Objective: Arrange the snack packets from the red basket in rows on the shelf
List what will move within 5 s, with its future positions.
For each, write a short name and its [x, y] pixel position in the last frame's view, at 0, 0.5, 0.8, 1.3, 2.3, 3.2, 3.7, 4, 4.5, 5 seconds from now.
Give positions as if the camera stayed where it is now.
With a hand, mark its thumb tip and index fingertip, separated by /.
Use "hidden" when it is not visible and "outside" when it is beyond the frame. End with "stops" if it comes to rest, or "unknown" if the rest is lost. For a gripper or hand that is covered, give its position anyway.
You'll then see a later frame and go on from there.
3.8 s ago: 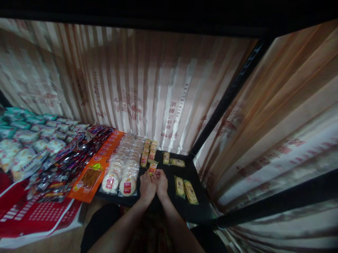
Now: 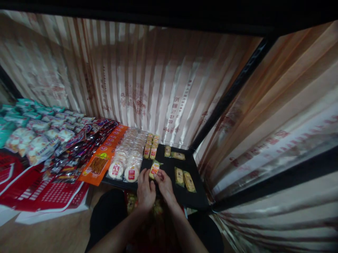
small yellow snack packet: [154, 169] [147, 159] [147, 156] stops
left hand: [150, 182]/[150, 171] [150, 169]/[148, 163] [150, 167]/[148, 162] [150, 166]/[148, 162] [162, 195]/[160, 187] [165, 165]/[166, 162] [165, 160]/[165, 154] [166, 164]/[165, 156] [166, 159]/[167, 156] [164, 153]/[162, 149]
right hand: [155, 175]/[154, 171] [149, 162]/[148, 160] [149, 161]/[149, 157] [154, 164]/[151, 159] [161, 183]/[157, 178] [168, 156]/[165, 151] [172, 154]/[167, 153] [166, 158]/[160, 155] [173, 152]/[170, 153] [169, 155]/[168, 153]

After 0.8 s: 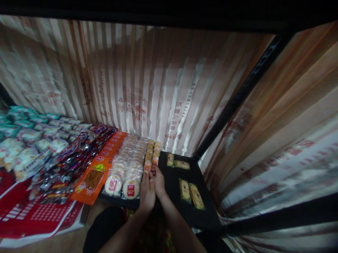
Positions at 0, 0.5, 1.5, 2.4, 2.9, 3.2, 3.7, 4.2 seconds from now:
small yellow snack packet: [170, 160] [170, 160] [170, 160] [172, 157] [167, 162] [166, 161] [171, 168] [169, 164]
left hand: [151, 180]/[148, 173] [151, 180]/[148, 174] [166, 218]/[164, 206] [167, 178]/[168, 173] [167, 172]/[167, 164] [169, 176]/[168, 166] [169, 170]/[170, 166] [166, 162]/[164, 158]
right hand: [150, 172]/[149, 167] [155, 176]/[153, 170] [164, 201]/[159, 194] [170, 166]/[167, 160] [175, 164]/[169, 162] [168, 169]/[162, 164] [176, 163]/[173, 164] [172, 165]/[170, 163]

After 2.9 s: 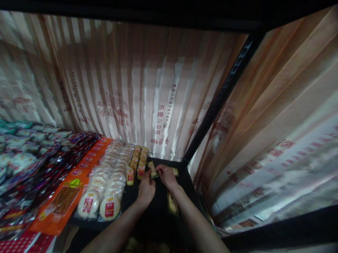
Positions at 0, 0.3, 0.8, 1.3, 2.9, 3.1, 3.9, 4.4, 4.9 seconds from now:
small yellow snack packet: [153, 169] [152, 169] [156, 177] [155, 171] [149, 154] stops
small yellow snack packet: [173, 171] [173, 171] [173, 171] [173, 171] hidden hidden [161, 165] [158, 156] [155, 154]
left hand: [152, 181]/[152, 172] [154, 186]/[154, 173] [154, 180]/[155, 175] [151, 170]/[149, 165] [159, 161]/[158, 159] [161, 167]/[161, 165] unknown
right hand: [161, 171]/[155, 169] [154, 177]/[147, 173] [161, 171]/[158, 172] [157, 173]/[156, 170] [165, 162]/[164, 159] [167, 169]/[165, 168] [163, 168]/[162, 165] [161, 159]/[160, 155] [157, 156]/[157, 155]

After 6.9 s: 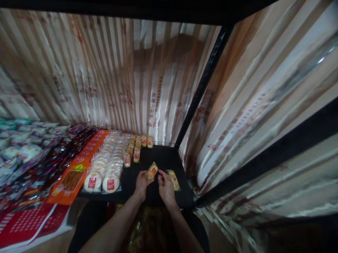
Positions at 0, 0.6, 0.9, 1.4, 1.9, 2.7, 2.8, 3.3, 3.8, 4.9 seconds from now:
small yellow snack packet: [152, 172] [155, 167] [159, 154] [159, 143] [155, 143] stops
small yellow snack packet: [174, 180] [174, 180] [174, 180] hidden hidden hidden hidden [172, 179] [168, 176] [165, 148]
left hand: [148, 175]/[149, 172] [151, 160]/[153, 164] [155, 154]/[156, 153] [154, 152]/[154, 146] [151, 151]/[153, 146] [152, 155]/[153, 150] [154, 157]/[155, 153] [162, 176]/[165, 170] [163, 177]/[166, 168] [155, 155]/[156, 146]
right hand: [160, 177]/[158, 170] [157, 170]/[155, 163] [159, 158]/[161, 156] [158, 145]/[161, 145] [157, 145]/[157, 142] [158, 148]/[159, 144] [161, 149]/[161, 145] [176, 172]/[177, 168] [167, 177]/[167, 172] [165, 148]/[166, 146]

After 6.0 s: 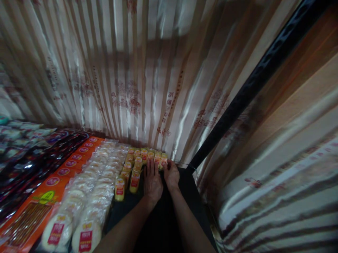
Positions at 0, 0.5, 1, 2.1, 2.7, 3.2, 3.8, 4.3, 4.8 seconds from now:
left hand: [157, 176]/[157, 162] [156, 175]/[155, 162] [155, 176]/[156, 162] [141, 193]/[141, 178] [144, 190]/[140, 177] [143, 191]/[139, 177] [139, 192]/[138, 177] [136, 191]/[137, 178] [137, 193]/[137, 180]
right hand: [166, 163]/[166, 161] [165, 163]/[166, 164] [165, 163]/[167, 162] [164, 172]/[166, 165] [139, 166]/[140, 157] [139, 166]/[140, 158] [138, 166]/[138, 158] [144, 172]/[143, 163] [145, 174]/[141, 167]

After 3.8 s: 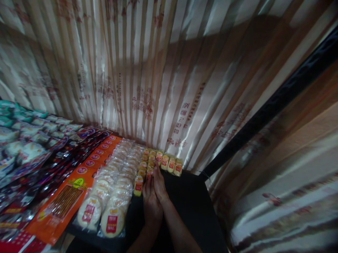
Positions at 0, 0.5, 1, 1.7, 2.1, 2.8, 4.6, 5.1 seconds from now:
left hand: [155, 191]/[154, 177] [153, 190]/[153, 179] [154, 192]/[154, 180] [145, 192]/[145, 182] stops
right hand: [156, 167]/[154, 160] [161, 173]/[158, 165] [162, 176]/[156, 169] [157, 176]/[155, 167] unknown

